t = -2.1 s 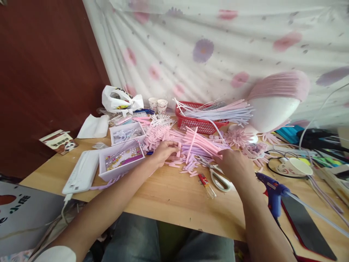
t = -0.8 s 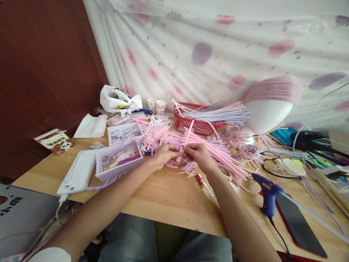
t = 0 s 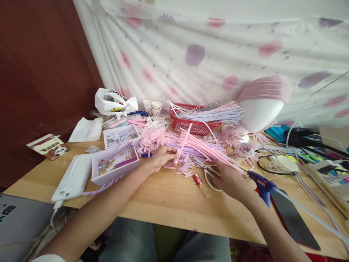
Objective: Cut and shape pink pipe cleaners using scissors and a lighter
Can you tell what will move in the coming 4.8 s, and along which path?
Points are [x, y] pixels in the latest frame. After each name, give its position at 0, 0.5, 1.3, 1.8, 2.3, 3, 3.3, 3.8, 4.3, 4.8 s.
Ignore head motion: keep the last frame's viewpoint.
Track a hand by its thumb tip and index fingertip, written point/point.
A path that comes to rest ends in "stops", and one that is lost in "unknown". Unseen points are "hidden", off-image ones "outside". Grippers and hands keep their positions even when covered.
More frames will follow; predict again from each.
white-handled scissors: [209, 174] [205, 168] [200, 168] [199, 167] [200, 165] [214, 180] [211, 187] stops
long pink pipe cleaner: [184, 142] [185, 140] [193, 144] [191, 147] [191, 149] [191, 149] [191, 149] [187, 144] [184, 146] [183, 146]
left hand: [183, 158]/[181, 156] [185, 156]/[181, 154] [186, 162]/[185, 161] [186, 162]/[184, 160] [186, 161]/[183, 159] [178, 150]/[176, 150] [179, 151]/[177, 150] [180, 152]/[180, 151] [185, 153]/[181, 153] [185, 155]/[182, 154]
right hand: [211, 174]/[209, 166] [198, 174]/[192, 164] [188, 169]/[183, 166] [189, 169]/[186, 171] [191, 167]/[194, 171] [215, 178]/[209, 168] [206, 169]/[206, 168] [181, 151]/[185, 156] stops

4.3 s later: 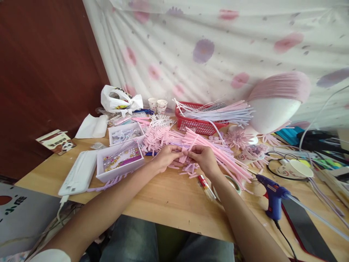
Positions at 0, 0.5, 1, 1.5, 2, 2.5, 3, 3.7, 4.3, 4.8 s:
white-handled scissors: [230, 183] [230, 183] [230, 183] [230, 183] [219, 173] [209, 171] [208, 170] [207, 171] [222, 182] [234, 179]
long pink pipe cleaner: [191, 146] [189, 146] [187, 146] [188, 148] [190, 148] [197, 151] [198, 151] hidden hidden hidden
bunch of short pink pipe cleaner pieces: [183, 155] [183, 155] [182, 153] [182, 155] [184, 156] [188, 159] [189, 160] [188, 159] [180, 152] [181, 153]
left hand: [190, 153]/[186, 153] [190, 156]/[187, 154] [190, 159]/[185, 154] [189, 159]/[185, 154] [191, 160]/[187, 155] [193, 165]/[190, 161] [193, 166]/[191, 162] [192, 166]/[188, 161] [186, 155]/[184, 152] [190, 156]/[185, 154]
right hand: [183, 152]/[188, 156] [184, 152]/[188, 155] [205, 157]/[202, 161] [226, 190]/[221, 177] [211, 181]/[211, 165] [197, 168]/[195, 165] [195, 172]/[192, 169] [195, 171]/[193, 172] [223, 178]/[219, 171] [191, 159]/[196, 167]

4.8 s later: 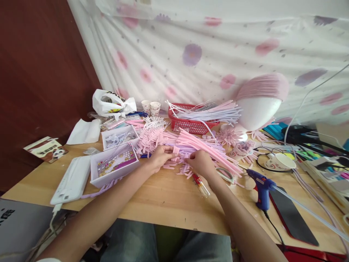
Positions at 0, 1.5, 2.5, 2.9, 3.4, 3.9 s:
white-handled scissors: [226, 175] [226, 175] [226, 175] [221, 177] [201, 169] [197, 167]
bunch of short pink pipe cleaner pieces: [175, 154] [178, 153] [177, 152] [177, 152] [180, 154] [182, 157]
left hand: [183, 155]/[179, 154] [184, 160]/[180, 153] [183, 158]/[180, 154] [183, 158]/[180, 154] [185, 162]/[183, 157] [186, 165]/[184, 161]
right hand: [185, 159]/[190, 166] [185, 147]/[186, 144] [219, 183]/[214, 170] [222, 180]/[221, 171] [196, 172]/[194, 159] [191, 165]/[186, 157]

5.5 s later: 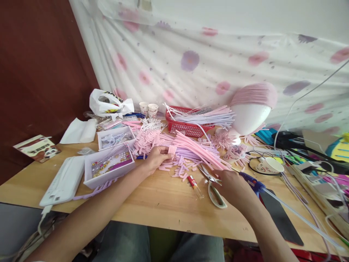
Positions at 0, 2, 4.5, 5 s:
red lighter: [195, 186] [194, 182] [183, 180] [178, 183]
bunch of short pink pipe cleaner pieces: [172, 151] [173, 159] hidden [167, 180]
left hand: [178, 156]/[174, 153] [174, 160]/[176, 160] unknown
right hand: [213, 179]/[209, 175] [190, 178]/[189, 176] [184, 180]/[176, 178] [178, 181]/[166, 173]

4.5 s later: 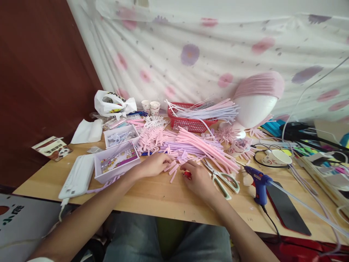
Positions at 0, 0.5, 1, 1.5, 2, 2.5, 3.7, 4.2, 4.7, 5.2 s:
red lighter: [188, 175] [183, 178] [180, 180] [198, 144] [194, 147] [193, 151] hidden hidden hidden [199, 149]
short pink pipe cleaner piece: hidden hidden [168, 149] [180, 141] [181, 140] [183, 144] stops
right hand: [188, 175]/[180, 173] [183, 176]/[171, 168] [177, 175]/[174, 173] [187, 140]/[186, 144] [194, 139]/[188, 141] [193, 142]/[191, 153] unknown

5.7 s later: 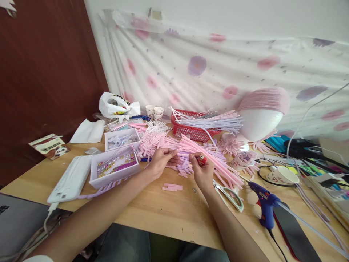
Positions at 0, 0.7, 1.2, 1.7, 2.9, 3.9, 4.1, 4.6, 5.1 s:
red lighter: [202, 160] [204, 158] [192, 163] [200, 159] [192, 164] [194, 164] [203, 161] [204, 159] [195, 163]
left hand: [180, 150]/[177, 156] [181, 152]/[178, 152] [180, 151]/[178, 154] [184, 160]/[184, 156] [183, 156]/[181, 155] stops
right hand: [191, 155]/[190, 160] [195, 152]/[193, 160] [182, 158]/[183, 164] [188, 154]/[187, 160] [192, 157]/[191, 167] [194, 154]/[191, 163] [192, 154]/[190, 156] [199, 152]/[194, 160] [194, 157]/[191, 165]

